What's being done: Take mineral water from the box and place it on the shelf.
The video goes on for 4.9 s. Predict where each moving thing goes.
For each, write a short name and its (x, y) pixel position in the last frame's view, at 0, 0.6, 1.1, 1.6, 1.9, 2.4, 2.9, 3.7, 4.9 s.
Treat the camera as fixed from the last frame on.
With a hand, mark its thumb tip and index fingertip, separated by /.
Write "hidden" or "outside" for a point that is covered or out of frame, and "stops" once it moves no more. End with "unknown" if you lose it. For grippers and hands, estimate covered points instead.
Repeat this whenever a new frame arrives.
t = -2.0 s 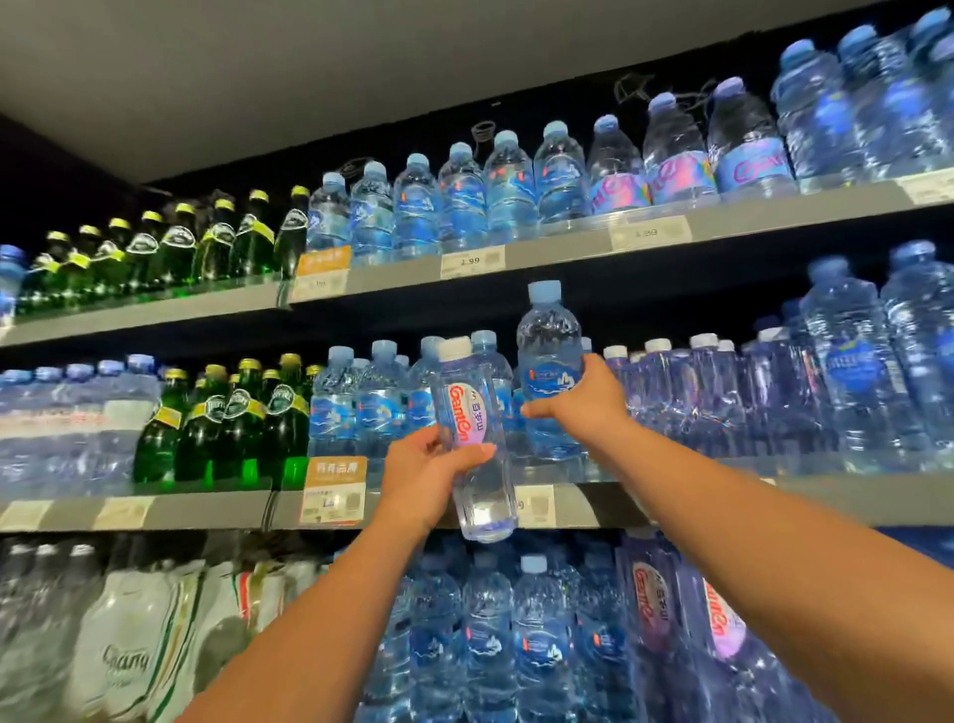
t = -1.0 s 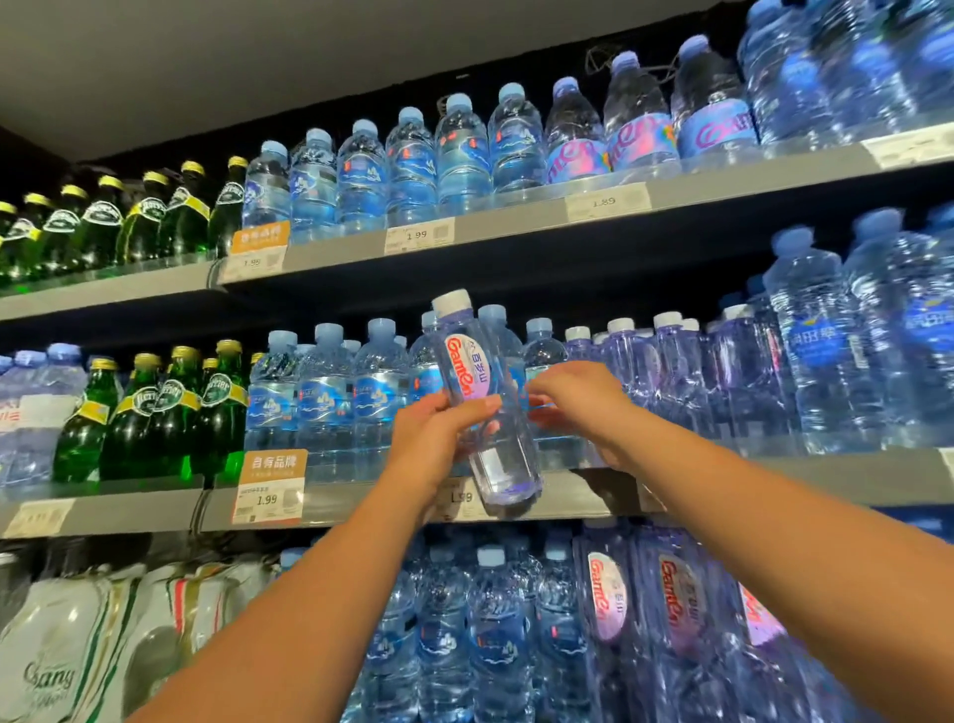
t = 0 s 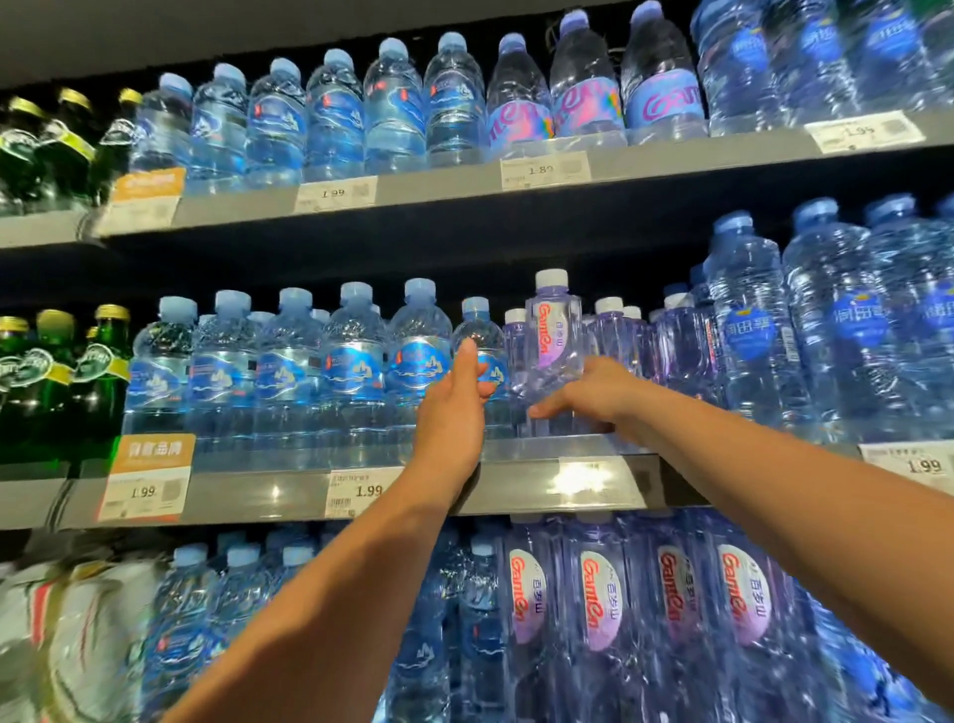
white-capped Ganten water bottle: (555, 352) (526, 362) (526, 365) (524, 349) stops
left hand: (465, 338)/(497, 363) (468, 343)/(496, 370) (488, 360)/(498, 413) (500, 578)/(466, 575) outside unknown
right hand: (513, 417)/(550, 381) (519, 427)/(553, 417) (523, 403)/(564, 415) (556, 569)/(594, 558) outside unknown

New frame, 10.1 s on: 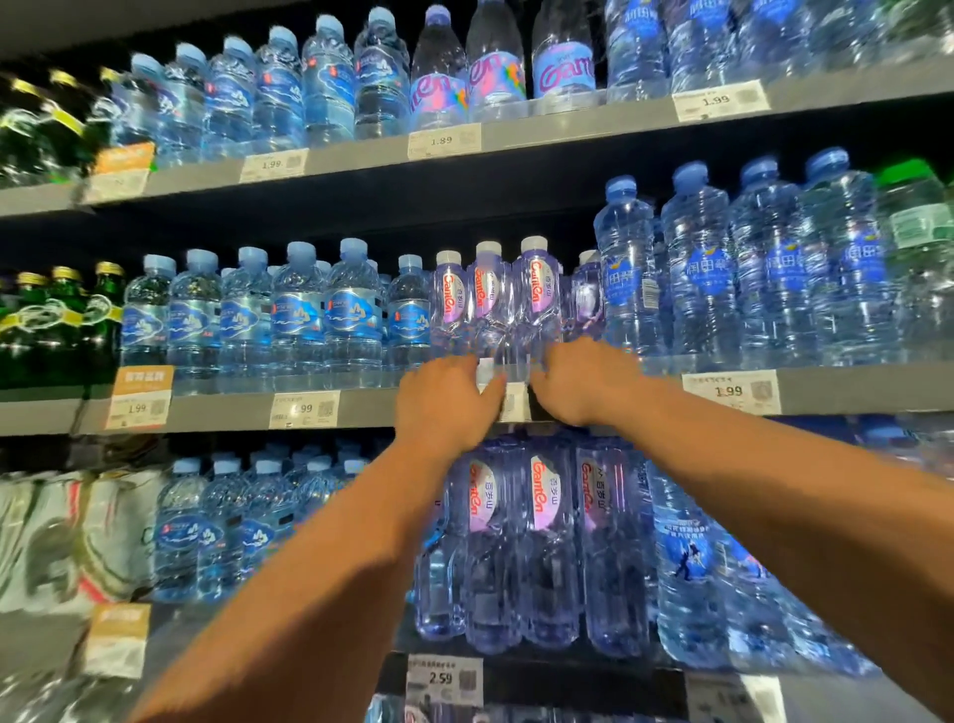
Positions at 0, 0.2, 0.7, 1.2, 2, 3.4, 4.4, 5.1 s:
left hand: (500, 372)/(474, 364) (495, 406)/(467, 403) (357, 654)/(352, 623) outside outside outside outside outside
right hand: (535, 365)/(553, 376) (536, 404)/(556, 390) (441, 676)/(462, 653) outside outside outside outside outside

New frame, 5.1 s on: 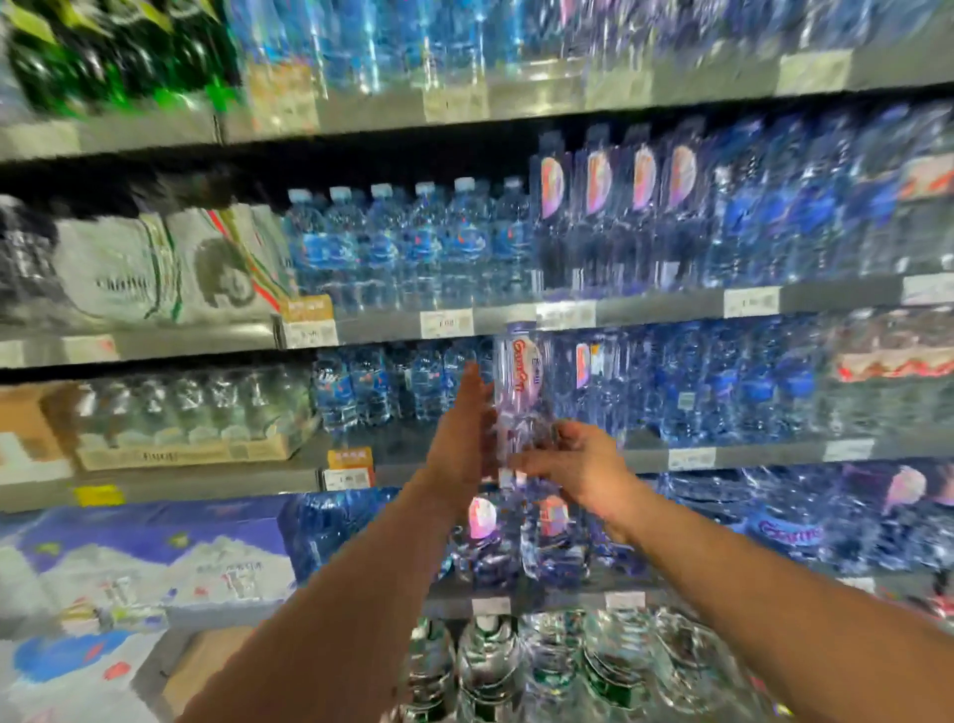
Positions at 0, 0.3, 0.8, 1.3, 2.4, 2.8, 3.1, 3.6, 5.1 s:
white-capped Ganten water bottle: (523, 400) (534, 263) (576, 59) outside outside outside outside outside hidden
left hand: (481, 374)/(529, 411) (480, 230)/(528, 272) outside/(558, 81) outside outside/(536, 28) outside/(557, 13) outside/(547, 12) (553, 80)/(532, 87) (285, 676)/(277, 677)
right hand: (509, 466)/(521, 450) (512, 347)/(535, 332) (537, 131)/(571, 146) outside (534, 29)/(565, 27) (541, 35)/(575, 28) (544, 23)/(587, 34) (589, 78)/(596, 77) (350, 635)/(368, 642)

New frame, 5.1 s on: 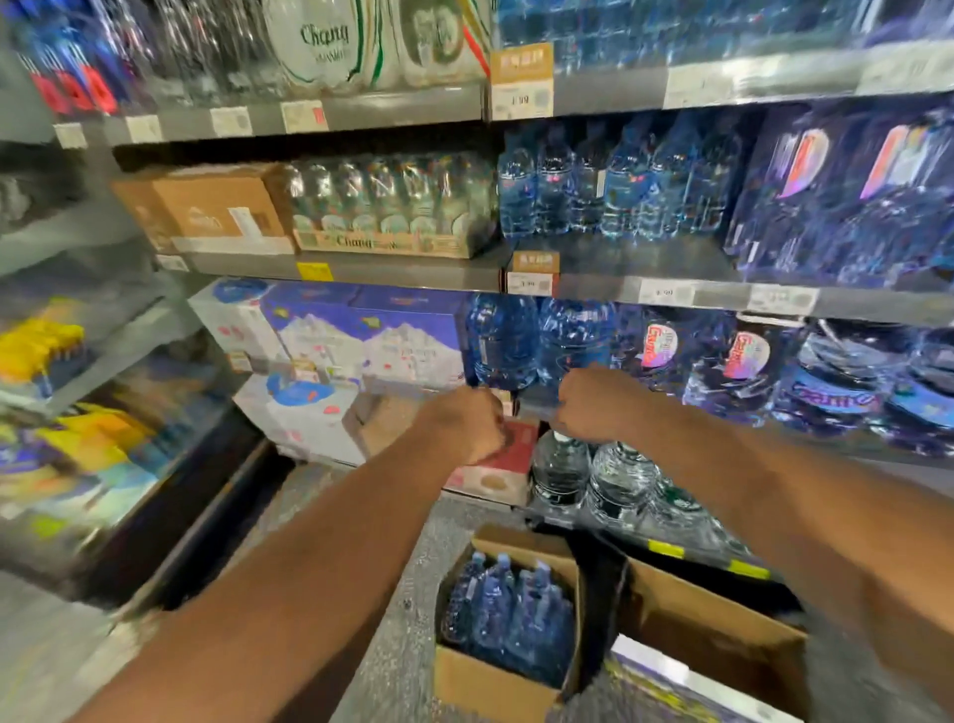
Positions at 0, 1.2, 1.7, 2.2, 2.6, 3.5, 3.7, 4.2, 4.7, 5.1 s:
blue-capped water bottle with blue label: (496, 604) (496, 604) (499, 603) (502, 604) (497, 602) (450, 369) (425, 274) (441, 47) outside outside
blue-capped water bottle with blue label: (534, 614) (534, 614) (536, 610) (538, 612) (534, 603) (484, 371) (472, 275) (529, 26) outside outside
left hand: (506, 430)/(492, 431) (497, 579)/(492, 574) (508, 600)/(486, 593) (515, 604)/(487, 588) (512, 595)/(489, 591) (457, 392)/(449, 361) (446, 285)/(430, 262) (481, 52)/(467, 21) outside outside
right hand: (564, 411)/(581, 421) (532, 593)/(544, 600) (505, 617)/(546, 622) (511, 620)/(554, 625) (511, 618)/(537, 615) (458, 393)/(488, 380) (431, 303)/(482, 287) (474, 74)/(555, 40) outside outside

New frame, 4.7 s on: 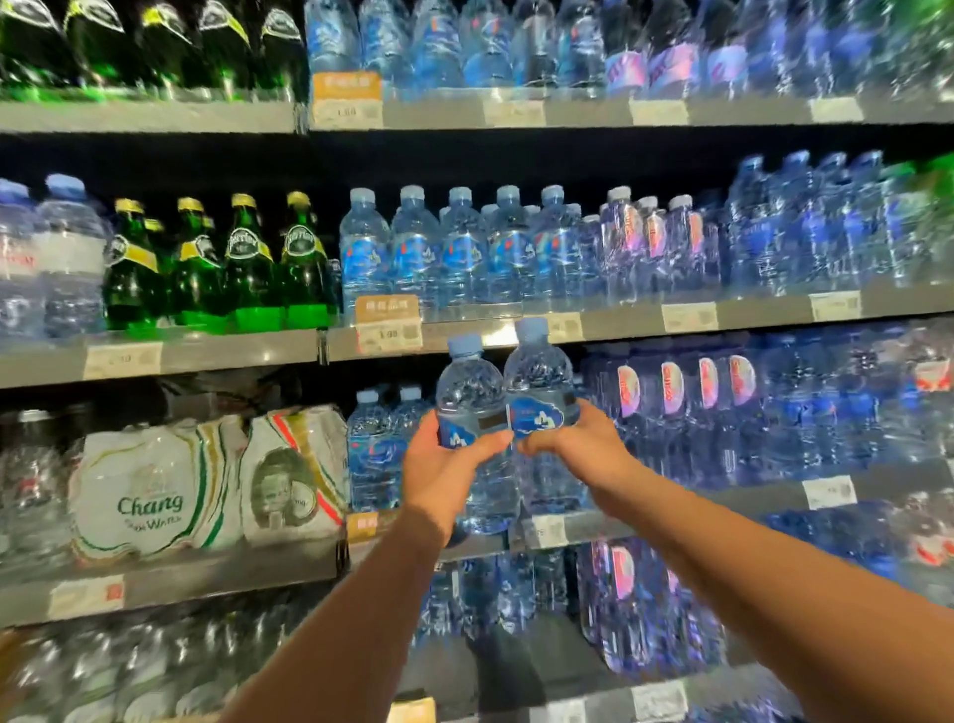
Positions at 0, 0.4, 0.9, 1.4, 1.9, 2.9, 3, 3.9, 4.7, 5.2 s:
blue-capped water bottle with blue label: (475, 432) (458, 439) (398, 424) (396, 440) (377, 459) (363, 464) (364, 464) (364, 464) (364, 464) hidden
blue-capped water bottle with blue label: (543, 417) (517, 428) (455, 434) (448, 447) (433, 459) (413, 461) (414, 461) (414, 458) (414, 458) hidden
left hand: (509, 438)/(479, 410) (492, 445)/(458, 420) (436, 425)/(396, 400) (426, 439)/(374, 418) (409, 467)/(368, 452) (385, 488)/(344, 461) (386, 488)/(347, 453) (397, 607)/(381, 585) outside outside
right hand: (517, 448)/(551, 401) (495, 451)/(541, 407) (429, 455)/(475, 416) (423, 464)/(469, 430) (414, 479)/(446, 460) (398, 490)/(419, 466) (402, 492)/(420, 472) (451, 602)/(456, 591) outside outside

